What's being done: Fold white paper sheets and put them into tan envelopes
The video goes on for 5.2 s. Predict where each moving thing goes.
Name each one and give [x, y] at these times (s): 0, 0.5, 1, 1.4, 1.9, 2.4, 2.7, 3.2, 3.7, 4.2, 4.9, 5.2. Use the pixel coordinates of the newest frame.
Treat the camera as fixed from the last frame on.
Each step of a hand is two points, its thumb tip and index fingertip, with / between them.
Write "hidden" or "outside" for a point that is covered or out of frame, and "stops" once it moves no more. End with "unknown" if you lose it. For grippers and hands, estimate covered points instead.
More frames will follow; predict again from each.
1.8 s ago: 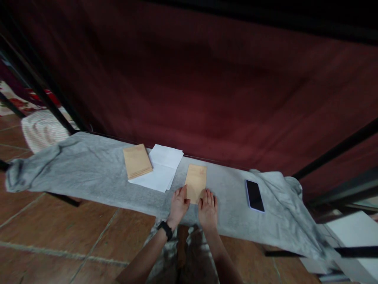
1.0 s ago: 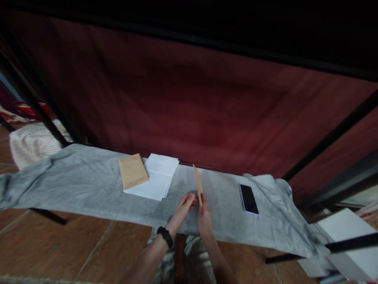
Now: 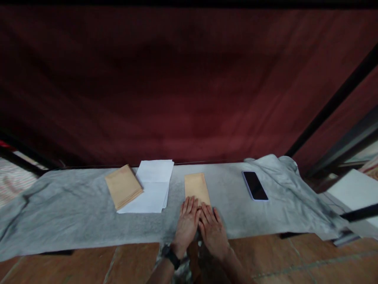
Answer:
left hand: [198, 212]/[198, 200] [204, 187]/[203, 176] [205, 192]/[207, 182] [207, 205]/[210, 193] [206, 235]/[208, 216] [211, 245]/[206, 222] [211, 245]/[207, 223] [203, 237]/[208, 221] [204, 239]/[208, 221] [206, 239]/[205, 220] [205, 190]/[200, 179] [201, 193]/[196, 183]
right hand: [200, 223]/[196, 211] [200, 221]/[200, 205] [200, 222]/[200, 206] [207, 224]/[199, 218] [213, 220]/[207, 219] [203, 219]/[198, 210] [197, 208]/[195, 197] [192, 195]/[194, 183] [198, 200]/[201, 188] [208, 222]/[203, 209] [208, 226]/[203, 213] [208, 225]/[204, 213]

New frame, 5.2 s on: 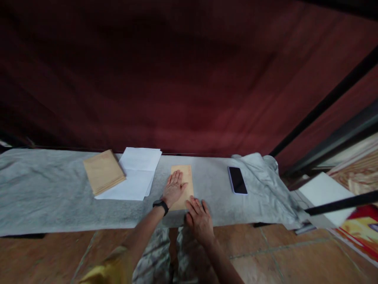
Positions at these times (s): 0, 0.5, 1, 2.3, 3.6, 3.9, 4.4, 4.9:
left hand: [185, 185]/[181, 174] [183, 208]/[179, 191] [183, 208]/[179, 192] [193, 182]/[191, 171] [178, 218]/[184, 206] [173, 225]/[178, 210] [190, 224]/[191, 208] [182, 226]/[181, 209]
right hand: [188, 214]/[185, 203] [214, 188]/[213, 185] [216, 183]/[219, 178] [186, 216]/[183, 202] [186, 217]/[184, 203] [189, 219]/[189, 205] [193, 221]/[191, 207] [190, 215]/[189, 203]

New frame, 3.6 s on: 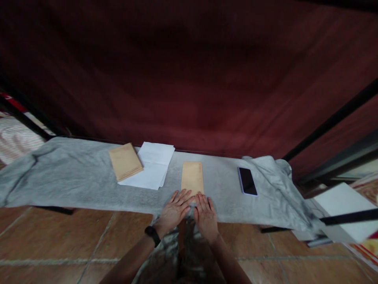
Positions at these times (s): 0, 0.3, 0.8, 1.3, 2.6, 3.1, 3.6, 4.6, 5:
left hand: [189, 209]/[195, 198] [184, 214]/[190, 202] [200, 216]/[202, 201] [193, 217]/[192, 201] [193, 218]/[195, 203] [199, 220]/[197, 201] [199, 216]/[199, 199] [206, 184]/[204, 174] [199, 176]/[196, 167]
right hand: [196, 209]/[195, 196] [199, 211]/[200, 198] [203, 213]/[201, 200] [200, 208]/[199, 197] [195, 184]/[197, 175] [200, 202]/[201, 191] [202, 205]/[201, 194] stops

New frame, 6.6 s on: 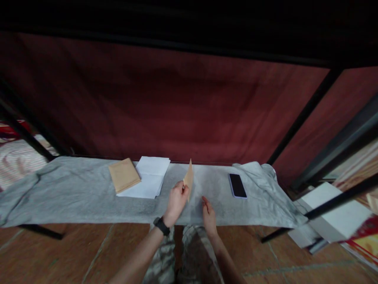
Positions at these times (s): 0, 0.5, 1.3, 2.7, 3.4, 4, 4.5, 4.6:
tan envelope: [188, 180] [187, 192] [189, 189] [190, 191] [188, 190] [195, 192] [198, 190] [199, 193]
left hand: [186, 188]/[187, 188] [183, 204]/[184, 211] [197, 205]/[199, 196] [188, 199]/[184, 189] [184, 201]/[185, 195] [196, 206]/[195, 204] [198, 204]/[196, 203] [197, 204]/[195, 200]
right hand: [204, 205]/[201, 198] [197, 203]/[196, 196] [198, 215]/[195, 205] [197, 213]/[195, 202] [196, 214]/[195, 203] [199, 203]/[191, 207] [203, 205]/[201, 212] [203, 205]/[199, 214]

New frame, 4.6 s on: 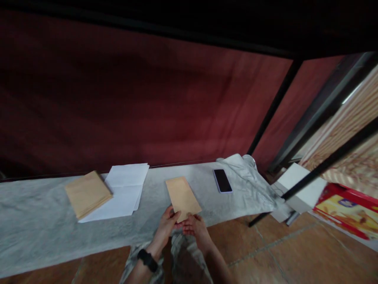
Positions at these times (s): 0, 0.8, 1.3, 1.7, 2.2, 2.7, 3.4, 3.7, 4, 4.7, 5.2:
tan envelope: [183, 199] [177, 196] [177, 198] [177, 198] [177, 194] [177, 196] [178, 194] [185, 189] [200, 184] [207, 186] [208, 187]
left hand: [182, 212]/[180, 207] [173, 209]/[172, 202] [188, 185]/[186, 176] [188, 197]/[189, 186] [187, 228]/[186, 208] [187, 239]/[186, 217] [182, 237]/[186, 216] [178, 235]/[182, 219] [173, 237]/[178, 222] [166, 238]/[178, 221] [157, 221]/[157, 207]
right hand: [188, 212]/[185, 222] [186, 218]/[185, 206] [185, 218]/[185, 205] [185, 219]/[186, 205] [188, 219]/[184, 208] [190, 214]/[190, 205] [188, 211]/[189, 204] [196, 204]/[196, 197] [211, 196]/[211, 190] [219, 197]/[216, 193] [202, 204]/[201, 194]

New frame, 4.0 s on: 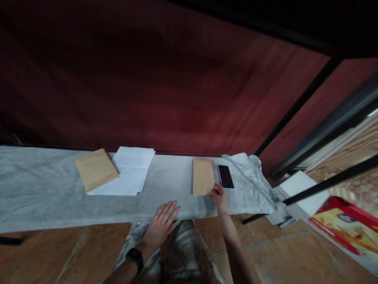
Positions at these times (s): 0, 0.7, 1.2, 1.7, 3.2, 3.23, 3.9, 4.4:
tan envelope: [203, 177] [209, 179] stops
white paper sheet: [128, 170] [128, 170] [128, 170] [127, 173] [170, 184] stops
left hand: [172, 221]/[179, 209] [167, 221]/[179, 208] [160, 205]/[160, 191] [137, 196]/[134, 190] [171, 212]/[171, 201] [170, 212]/[171, 201] [167, 208]/[167, 196] [164, 204]/[167, 191]
right hand: [213, 190]/[213, 184] [221, 192]/[218, 188] [204, 196]/[203, 186] [197, 202]/[197, 191] [187, 192]/[184, 192] [187, 192]/[184, 191] [189, 197]/[189, 191] [188, 195]/[188, 191]

